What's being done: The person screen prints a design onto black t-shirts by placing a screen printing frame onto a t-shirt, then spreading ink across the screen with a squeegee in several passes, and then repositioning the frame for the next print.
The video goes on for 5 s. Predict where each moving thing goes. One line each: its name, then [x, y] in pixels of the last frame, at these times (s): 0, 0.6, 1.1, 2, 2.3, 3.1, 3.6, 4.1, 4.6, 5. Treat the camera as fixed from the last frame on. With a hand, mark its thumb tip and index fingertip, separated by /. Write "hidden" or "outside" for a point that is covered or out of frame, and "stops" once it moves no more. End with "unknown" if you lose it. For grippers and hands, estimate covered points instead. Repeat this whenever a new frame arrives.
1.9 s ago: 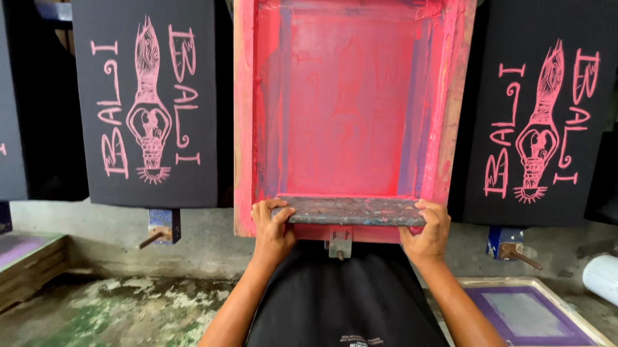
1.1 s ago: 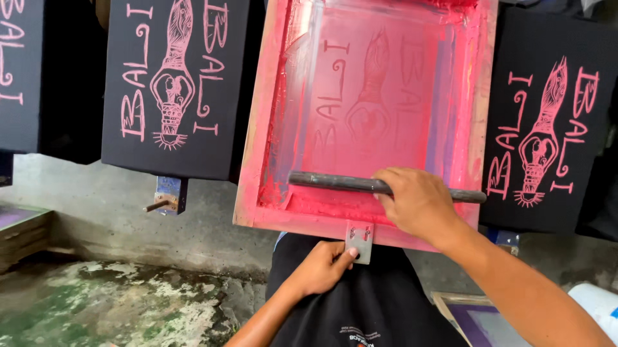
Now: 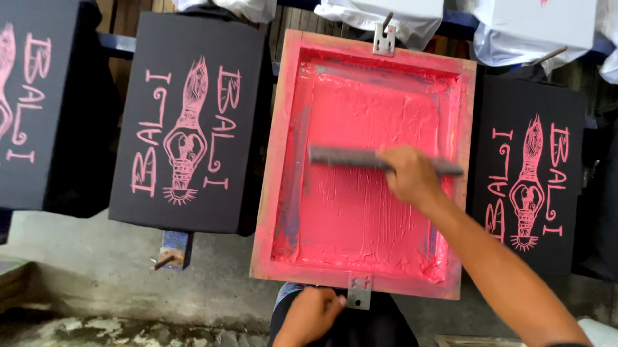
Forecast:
wooden screen printing frame with pink ink: [369, 164] [377, 171] [240, 161] [293, 135] [297, 136] [296, 138] [297, 137] [299, 131] [295, 133] [300, 124]
dark gray squeegee: [384, 161] [372, 259] [210, 251] [279, 229] [281, 230] [280, 229] [278, 229] [281, 227] [276, 230] [291, 175]
left hand: [343, 299]/[329, 313] [290, 242]/[260, 211] [97, 247]/[90, 213] [192, 218]/[177, 194] [194, 220]/[178, 192] [193, 218]/[182, 190] [192, 218]/[181, 191] [191, 215]/[176, 188] [194, 218]/[176, 188] [218, 165]/[224, 146]
right hand: [393, 169]/[376, 149] [461, 228]/[462, 237] [356, 221]/[352, 234] [393, 219]/[385, 224] [393, 219]/[384, 226] [395, 221]/[389, 219] [393, 223]/[386, 221] [392, 217]/[384, 219] [380, 226]/[382, 218] [333, 183]/[350, 165]

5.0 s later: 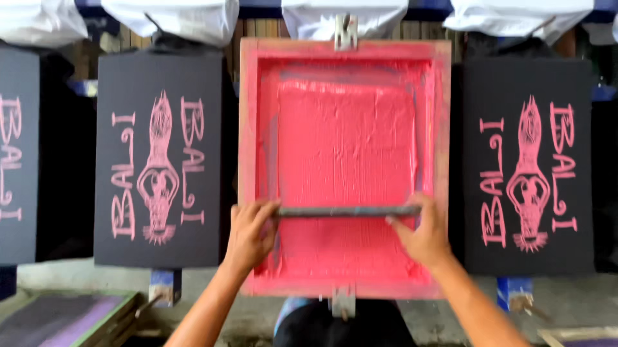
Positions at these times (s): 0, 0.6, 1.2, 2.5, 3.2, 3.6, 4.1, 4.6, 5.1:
wooden screen printing frame with pink ink: [345, 167] [345, 167] [345, 167] [338, 175] [334, 176] [329, 181] [343, 178] [325, 191] [298, 178]
dark gray squeegee: [348, 211] [351, 217] [351, 215] [362, 276] [337, 117] [342, 225] [322, 290] [297, 314] [291, 272]
left hand: [276, 210]/[281, 192] [282, 215]/[288, 198] [287, 222]/[293, 212] [341, 326]/[337, 345] [331, 320]/[324, 338] [286, 305]/[280, 321] [238, 272]/[221, 244] [205, 295]/[187, 261] [191, 270]/[188, 243]
right hand: [388, 211]/[405, 193] [398, 210]/[413, 190] [397, 210]/[419, 202] [357, 289]/[353, 277] [336, 131]/[333, 122] [337, 228]/[331, 217] [408, 245]/[411, 231] [439, 248]/[429, 274] [417, 242]/[415, 260]

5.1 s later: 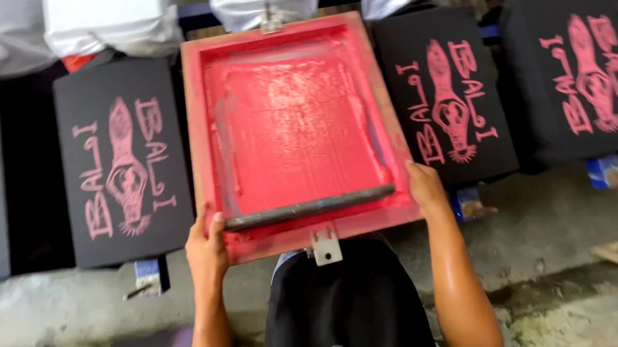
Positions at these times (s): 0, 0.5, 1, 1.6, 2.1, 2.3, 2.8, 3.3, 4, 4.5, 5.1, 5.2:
wooden screen printing frame with pink ink: [295, 135] [295, 133] [293, 130] [291, 132] [294, 120] [296, 124] [294, 122] [294, 122] [291, 117] [295, 130] stops
dark gray squeegee: [309, 207] [307, 213] [307, 212] [307, 212] [309, 208] [310, 211] [298, 187] [293, 80] [309, 203] [325, 197] [292, 134] [281, 91]
left hand: [221, 216]/[211, 203] [232, 217]/[216, 202] [232, 216]/[215, 200] [231, 216]/[215, 199] [230, 215]/[212, 199] [233, 217]/[214, 200] [248, 200]/[242, 179] [240, 104]/[239, 86] [294, 233]/[282, 244] [323, 256]/[324, 277] [319, 254]/[317, 273] [319, 254]/[314, 273]
right hand: [410, 162]/[413, 178] [396, 171]/[390, 173] [396, 170]/[389, 174] [397, 170]/[390, 175] [396, 170]/[391, 171] [398, 173]/[393, 173] [344, 184]/[348, 159] [330, 84]/[347, 56] [349, 198]/[349, 183] [321, 209]/[317, 199] [294, 138]/[292, 136] [284, 100]/[283, 99]

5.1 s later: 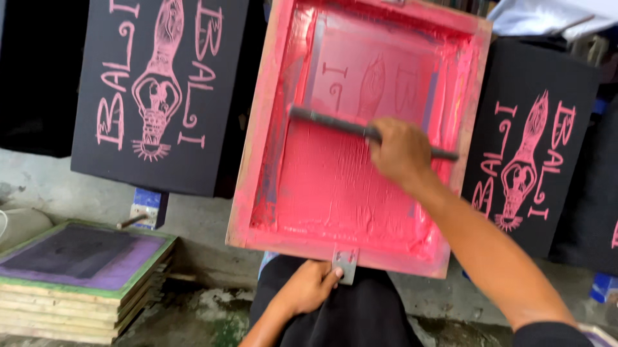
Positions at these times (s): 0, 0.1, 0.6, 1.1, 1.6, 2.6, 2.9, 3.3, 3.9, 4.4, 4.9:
wooden screen printing frame with pink ink: [362, 130] [364, 128] [370, 131] [394, 142] [362, 134] [347, 111] [355, 106] [354, 76] [354, 76] [343, 103] [337, 123]
dark gray squeegee: [373, 133] [383, 76] [359, 207] [382, 226] [347, 213] [320, 200] [317, 201] [360, 81] [336, 171] [318, 204] [347, 213]
left hand: [341, 270]/[331, 287] [340, 268]/[327, 284] [268, 210]/[251, 207] [297, 207]/[263, 169] [254, 202]/[231, 173] [246, 183]/[228, 157] [247, 188]/[214, 155] [284, 73]/[292, 56] [274, 167]/[276, 159] [297, 234]/[280, 242] [316, 264]/[300, 279]
right hand: [373, 139]/[371, 136] [381, 88]/[380, 87] [363, 210]/[350, 195] [467, 216]/[452, 229] [457, 216]/[456, 239] [425, 206]/[415, 204] [399, 218]/[421, 198] [393, 98]/[426, 80] [372, 181]/[399, 176] [357, 220]/[367, 204] [339, 224]/[336, 207]

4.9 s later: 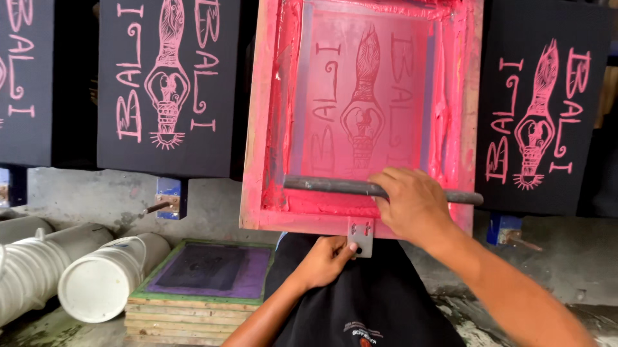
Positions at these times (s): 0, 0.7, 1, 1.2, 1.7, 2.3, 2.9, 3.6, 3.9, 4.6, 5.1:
wooden screen printing frame with pink ink: [365, 101] [359, 97] [358, 97] [363, 99] [374, 112] [351, 100] [346, 94] [347, 88] [347, 88] [347, 88] [348, 98]
dark gray squeegee: [382, 190] [376, 21] [372, 124] [350, 191] [364, 202] [343, 182] [335, 190] [338, 128] outside [348, 185] [359, 190]
left hand: [356, 245]/[342, 262] [348, 240]/[330, 254] [319, 223]/[313, 241] [263, 184]/[242, 167] [272, 187]/[251, 156] [240, 170]/[228, 150] [252, 180]/[235, 150] [265, 125]/[269, 101] outside [287, 198]/[292, 183] [334, 239]/[332, 259]
right hand: [376, 202]/[371, 186] [372, 41]/[369, 25] [377, 123]/[364, 118] [351, 193]/[343, 182] [482, 177]/[464, 203] [462, 173]/[456, 196] [450, 180]/[443, 193] [381, 135]/[402, 112] outside [392, 195]/[414, 190] [348, 194]/[347, 180]

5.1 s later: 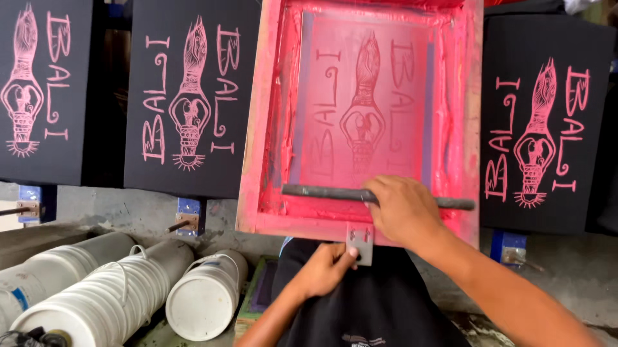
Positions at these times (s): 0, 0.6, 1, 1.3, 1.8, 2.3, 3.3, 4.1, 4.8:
wooden screen printing frame with pink ink: [365, 106] [364, 110] [362, 106] [361, 105] [375, 114] [218, 89] [252, 82] [252, 82] [246, 102]
dark gray squeegee: [379, 197] [370, 140] [367, 74] [355, 190] [349, 206] [187, 163] [227, 169] [247, 170] [250, 188]
left hand: [354, 245]/[351, 265] [351, 247]/[343, 266] [341, 243]/[322, 259] [271, 190]/[251, 184] [264, 191]/[235, 156] [91, 155]/[89, 132] [176, 174]/[158, 146] [194, 171]/[192, 160] [229, 234]/[229, 254]
right hand: [368, 200]/[366, 186] [366, 145]/[364, 139] [373, 84]/[360, 64] [354, 193]/[344, 186] [466, 186]/[456, 211] [316, 160]/[313, 170] [282, 178]/[291, 160] [289, 173]/[308, 168] [244, 196]/[243, 176]

